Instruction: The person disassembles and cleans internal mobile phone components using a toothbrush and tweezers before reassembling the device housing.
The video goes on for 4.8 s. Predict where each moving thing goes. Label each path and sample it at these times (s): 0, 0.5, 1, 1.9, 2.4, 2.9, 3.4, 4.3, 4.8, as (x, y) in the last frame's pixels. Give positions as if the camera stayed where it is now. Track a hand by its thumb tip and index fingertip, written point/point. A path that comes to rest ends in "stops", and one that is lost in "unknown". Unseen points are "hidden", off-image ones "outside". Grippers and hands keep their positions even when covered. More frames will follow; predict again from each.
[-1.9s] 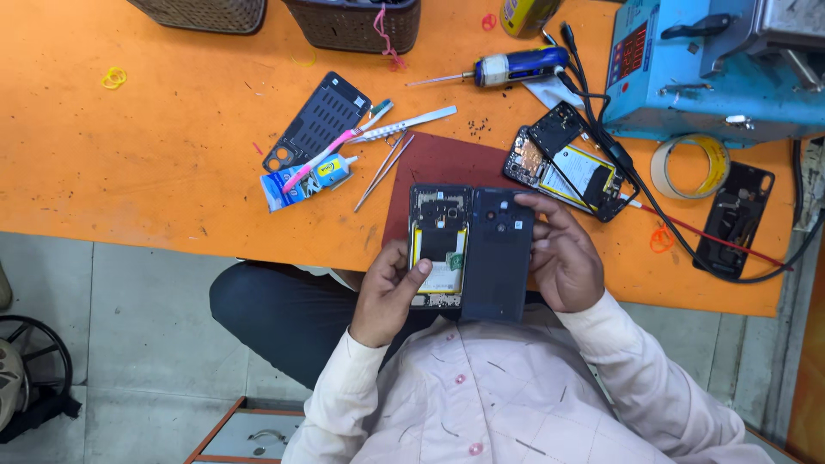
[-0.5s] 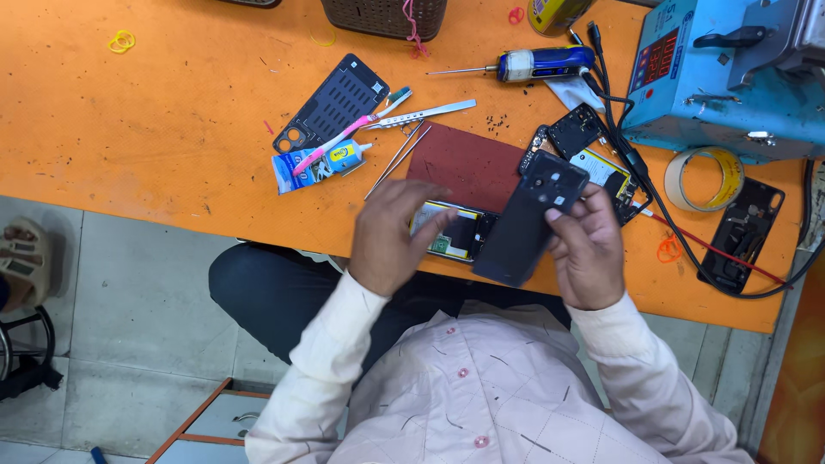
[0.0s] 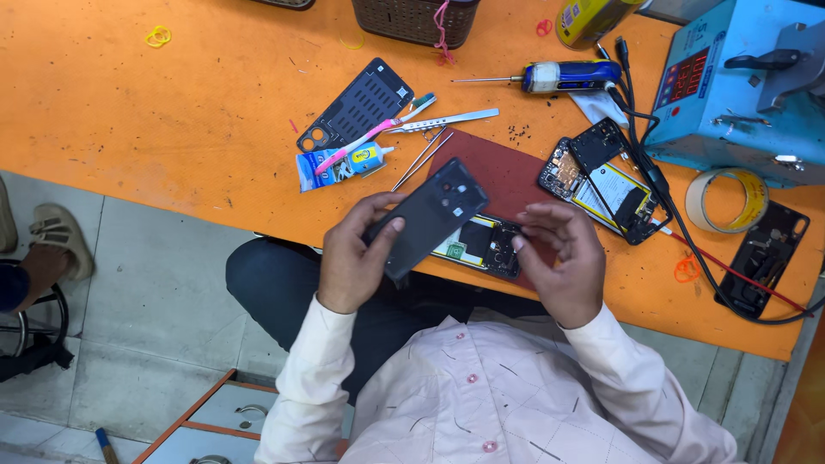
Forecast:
dark blue phone back cover: (425, 219) (418, 207) (414, 210) (417, 205) (409, 210) (398, 187) (403, 196) (402, 214) (402, 214)
left hand: (402, 225)/(402, 197) (384, 201)/(372, 187) (397, 139)/(400, 121) (409, 261)/(402, 223) (412, 254)/(413, 229) (405, 236)/(419, 208) (409, 232)/(418, 208) (449, 311)/(459, 297) (479, 334)/(494, 322)
right hand: (519, 238)/(539, 205) (488, 280)/(512, 226) (489, 275)/(513, 221) (486, 280)/(515, 228) (483, 291)/(509, 231) (486, 286)/(515, 227) (490, 287)/(516, 231) (492, 289)/(518, 232) (499, 286)/(526, 229)

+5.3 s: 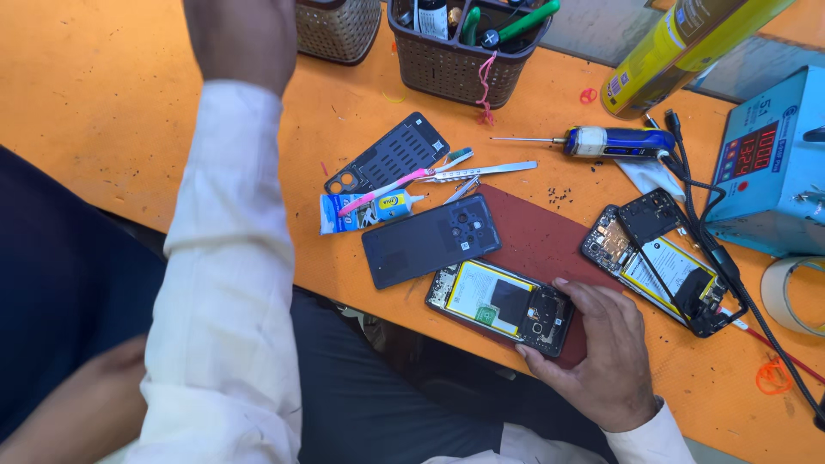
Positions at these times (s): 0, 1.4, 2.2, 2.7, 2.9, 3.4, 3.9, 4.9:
opened phone with green sticker: (500, 305) (498, 308) (501, 303) (500, 308) (495, 311) (492, 307) (483, 296) (493, 311)
dark blue phone back cover: (431, 241) (446, 238) (545, 243) stops
small dark precision screwdriver: hidden hidden hidden hidden hidden hidden (380, 251) (514, 275)
right hand: (527, 349)/(564, 281) (526, 358)/(568, 289) (529, 360)/(561, 289) (526, 361)/(559, 288) (524, 364)/(559, 291) (514, 359)/(553, 292) (504, 353)/(546, 285) (551, 289)/(555, 274)

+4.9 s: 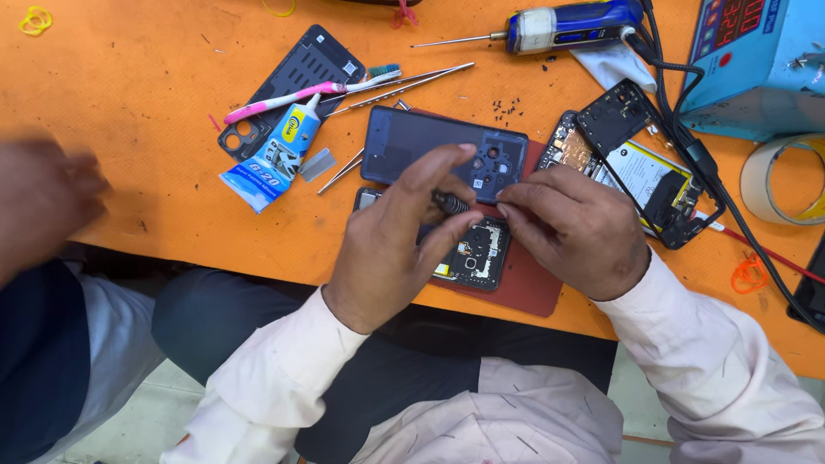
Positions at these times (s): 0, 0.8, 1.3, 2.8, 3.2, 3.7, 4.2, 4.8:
opened phone with green sticker: (445, 245) (435, 235) (451, 242) (455, 242) (474, 239) (475, 234) (454, 236) (460, 236)
small dark precision screwdriver: (450, 204) hidden hidden hidden hidden hidden hidden (464, 194)
left hand: (476, 219)/(461, 147) (481, 242)/(515, 194) (492, 224)/(503, 171) (489, 224)/(505, 165) (487, 225)/(514, 168) (490, 222)/(526, 161) (487, 224)/(521, 178) (481, 212)/(485, 143)
right hand: (505, 210)/(506, 193) (502, 224)/(508, 203) (497, 226)/(507, 206) (503, 220)/(507, 205) (504, 221)/(504, 202) (503, 220)/(505, 202) (505, 222)/(503, 200) (485, 279)/(504, 206)

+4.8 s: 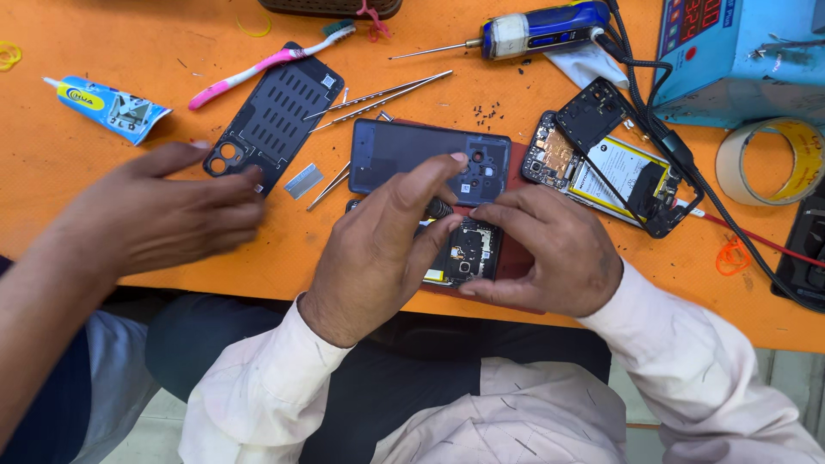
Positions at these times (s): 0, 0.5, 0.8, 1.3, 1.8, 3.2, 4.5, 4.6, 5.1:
opened phone with green sticker: (438, 250) (439, 247) (445, 247) (435, 240) (425, 243) (258, 147) (278, 160) stops
dark blue phone back cover: (429, 161) (429, 161) (429, 161) (429, 161) (429, 161) (429, 161) (273, 126) (277, 126) (297, 116)
small dark precision screwdriver: (438, 209) (450, 212) (457, 211) (430, 193) (405, 176) (186, 123) (164, 131) (170, 128) (345, 128)
left hand: (457, 224)/(453, 157) (467, 225)/(466, 155) (467, 224)/(472, 155) (467, 227)/(487, 160) (404, 224)/(443, 175) (300, 174)/(226, 133) (282, 174)/(212, 137) (285, 164)/(230, 135) (346, 153)/(344, 140)
right hand: (468, 288)/(480, 214) (467, 296)/(480, 210) (467, 293)/(479, 206) (538, 256)/(560, 206) (467, 293)/(488, 213) (537, 260)/(577, 205) (624, 209)/(652, 195) (623, 209)/(649, 196) (633, 207)/(645, 203)

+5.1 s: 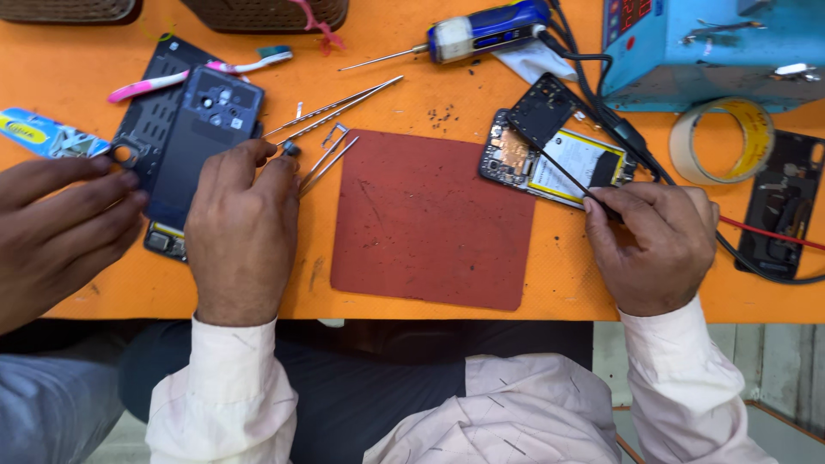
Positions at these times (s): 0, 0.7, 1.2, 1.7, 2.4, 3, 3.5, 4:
small dark precision screwdriver: (286, 155) (229, 179) stops
black phone midframe: (571, 146) (481, 218) (400, 231) (403, 232) (399, 234) (343, 242) (277, 245) (374, 206)
opened phone with copper shield: (554, 161) (554, 161) (554, 162) (553, 159) (594, 132) (488, 182) (454, 229) (444, 239)
left hand: (293, 179)/(289, 165) (394, 268)/(405, 244) (317, 257)/(323, 244) (369, 276)/(359, 241) (362, 279)/(357, 251) (312, 284)/(303, 270) (244, 304)/(226, 284) (356, 263)/(345, 254)
right hand: (591, 202)/(601, 198) (516, 263)/(526, 257) (566, 215)/(594, 139) (565, 203)/(573, 145) (623, 158)/(628, 129) (541, 210)/(533, 182) (485, 260)/(466, 221) (476, 284)/(469, 245)

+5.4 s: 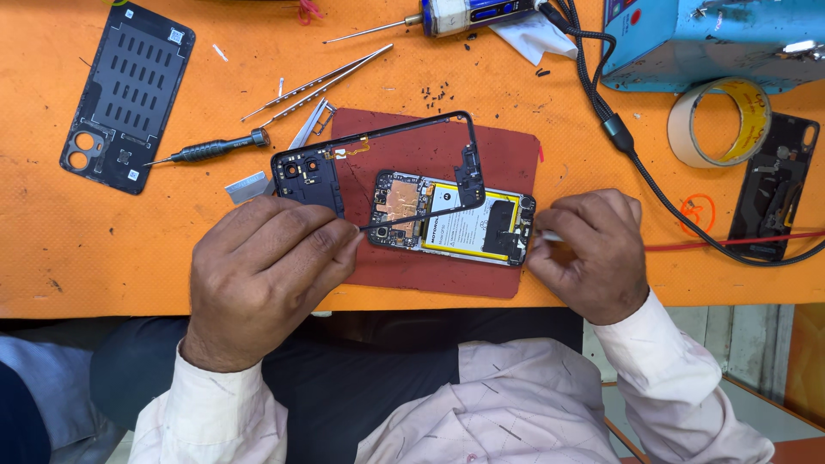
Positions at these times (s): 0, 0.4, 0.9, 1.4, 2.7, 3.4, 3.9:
black phone midframe: (379, 174) (375, 173) (379, 173) (390, 181) (351, 159) (345, 132) (341, 131)
opened phone with copper shield: (451, 219) (451, 218) (446, 219) (446, 221) (447, 238) (467, 236) (450, 227)
left hand: (355, 240)/(343, 227) (352, 238)/(339, 228) (353, 239)/(341, 232) (363, 247)/(355, 232) (330, 231)/(314, 228) (316, 232)/(276, 218) (344, 206)/(280, 144)
right hand: (539, 243)/(544, 224) (528, 235)/(536, 211) (507, 236)/(514, 230) (509, 241)/(514, 229) (476, 243)/(468, 198) (481, 266)/(477, 234) (461, 304)/(443, 259)

